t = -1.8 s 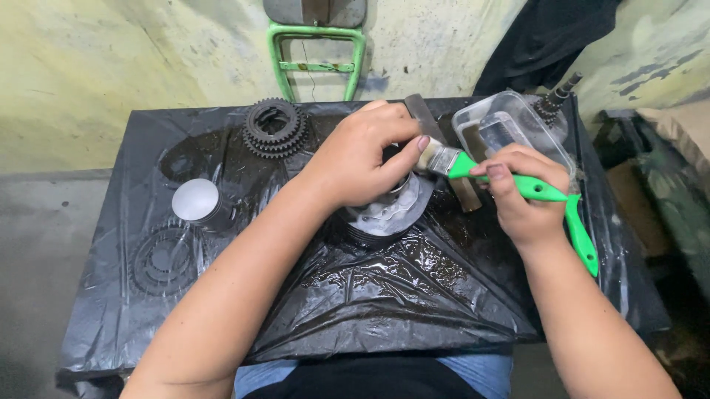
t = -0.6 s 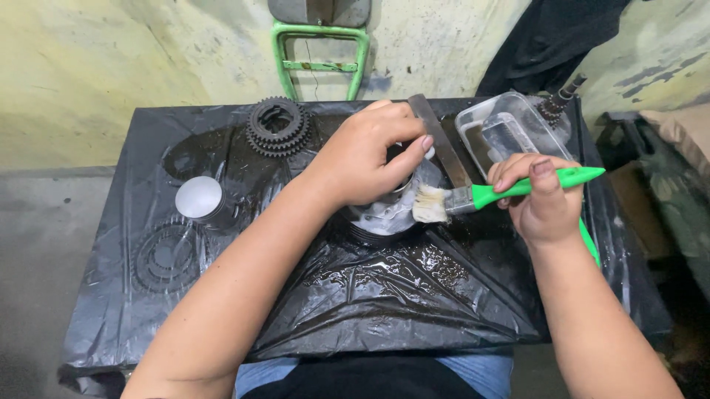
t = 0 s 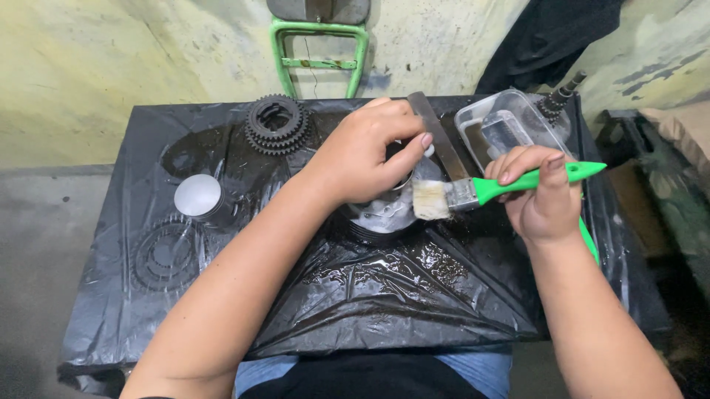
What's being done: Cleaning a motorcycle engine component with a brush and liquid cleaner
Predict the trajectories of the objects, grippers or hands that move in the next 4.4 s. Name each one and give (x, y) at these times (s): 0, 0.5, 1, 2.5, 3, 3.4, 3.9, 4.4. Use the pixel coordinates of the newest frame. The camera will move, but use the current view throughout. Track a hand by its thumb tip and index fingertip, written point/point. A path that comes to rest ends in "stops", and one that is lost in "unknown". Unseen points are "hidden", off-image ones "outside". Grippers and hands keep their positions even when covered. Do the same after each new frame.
green-handled paintbrush: (506, 186) (492, 174) (506, 189) (495, 182) (504, 185) (499, 170) (499, 186) (480, 194)
right hand: (557, 157)/(505, 183) (507, 158)/(485, 175) (547, 165)/(504, 188) (520, 156)/(495, 179) (534, 157)/(501, 185) (518, 149)/(497, 171) (538, 155)/(496, 187) (508, 172)/(479, 190)

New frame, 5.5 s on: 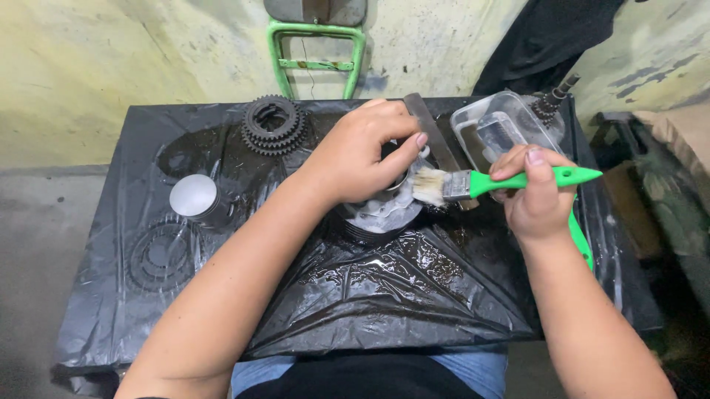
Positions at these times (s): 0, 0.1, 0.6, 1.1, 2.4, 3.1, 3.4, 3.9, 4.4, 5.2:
green-handled paintbrush: (504, 182) (505, 176) (504, 177) (486, 167) (482, 159) (476, 155) (472, 155) (481, 163) stops
right hand: (531, 147)/(500, 176) (535, 145)/(504, 170) (528, 148)/(499, 173) (497, 143)/(473, 158) (493, 145)/(472, 153) (482, 144)/(465, 149) (472, 148)/(461, 149) (491, 143)/(467, 152) (474, 152)/(461, 157) (486, 147)/(463, 156)

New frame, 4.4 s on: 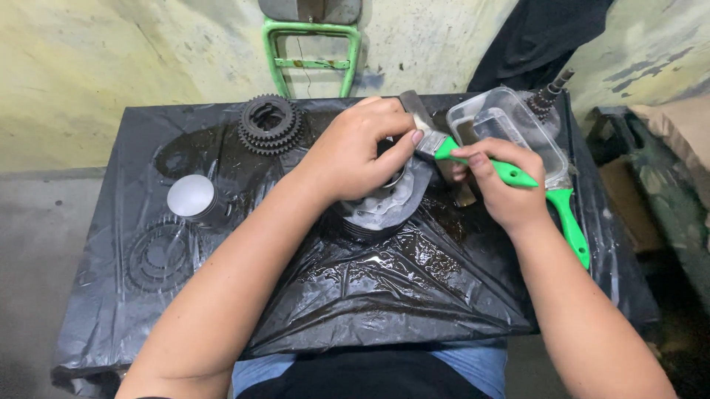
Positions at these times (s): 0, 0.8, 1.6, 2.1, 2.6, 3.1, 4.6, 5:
green-handled paintbrush: (468, 155) (472, 159) (469, 152) (473, 163) (484, 165) (472, 157) (468, 161) (474, 160)
right hand: (470, 149)/(458, 154) (482, 144)/(460, 153) (481, 146)/(459, 154) (480, 154)/(459, 167) (500, 148)/(471, 167) (478, 149)/(456, 160) (476, 151)/(449, 161) (490, 141)/(460, 156)

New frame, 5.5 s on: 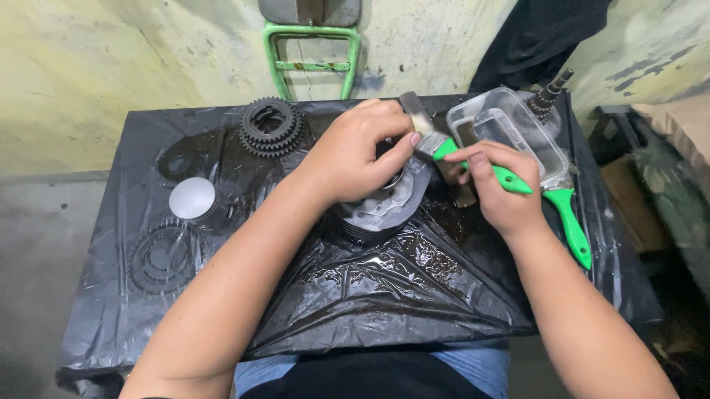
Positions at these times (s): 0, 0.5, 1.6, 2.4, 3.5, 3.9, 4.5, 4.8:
green-handled paintbrush: (465, 156) (472, 160) (472, 165) (464, 159) (470, 154) (466, 165) (500, 132) (497, 153)
right hand: (475, 150)/(451, 160) (489, 143)/(458, 157) (487, 147)/(456, 155) (467, 156)/(450, 158) (475, 143)/(456, 144) (471, 149)/(449, 156) (507, 131)/(495, 123) (521, 129)/(486, 147)

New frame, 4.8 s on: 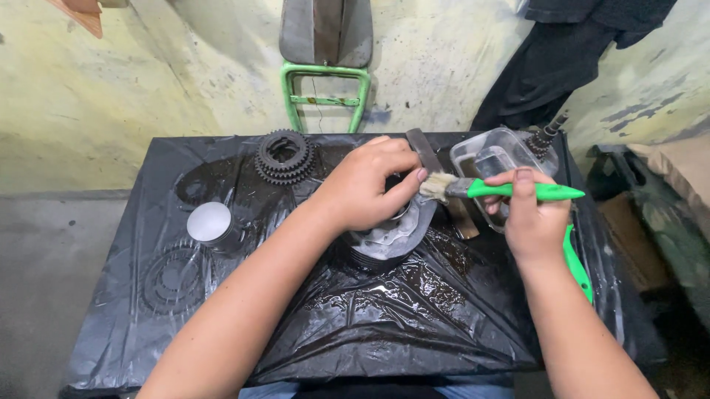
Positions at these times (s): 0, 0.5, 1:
green-handled paintbrush: (499, 190) (493, 202) (487, 203)
right hand: (522, 168)/(489, 183) (503, 183)/(482, 194) (487, 201)/(480, 200)

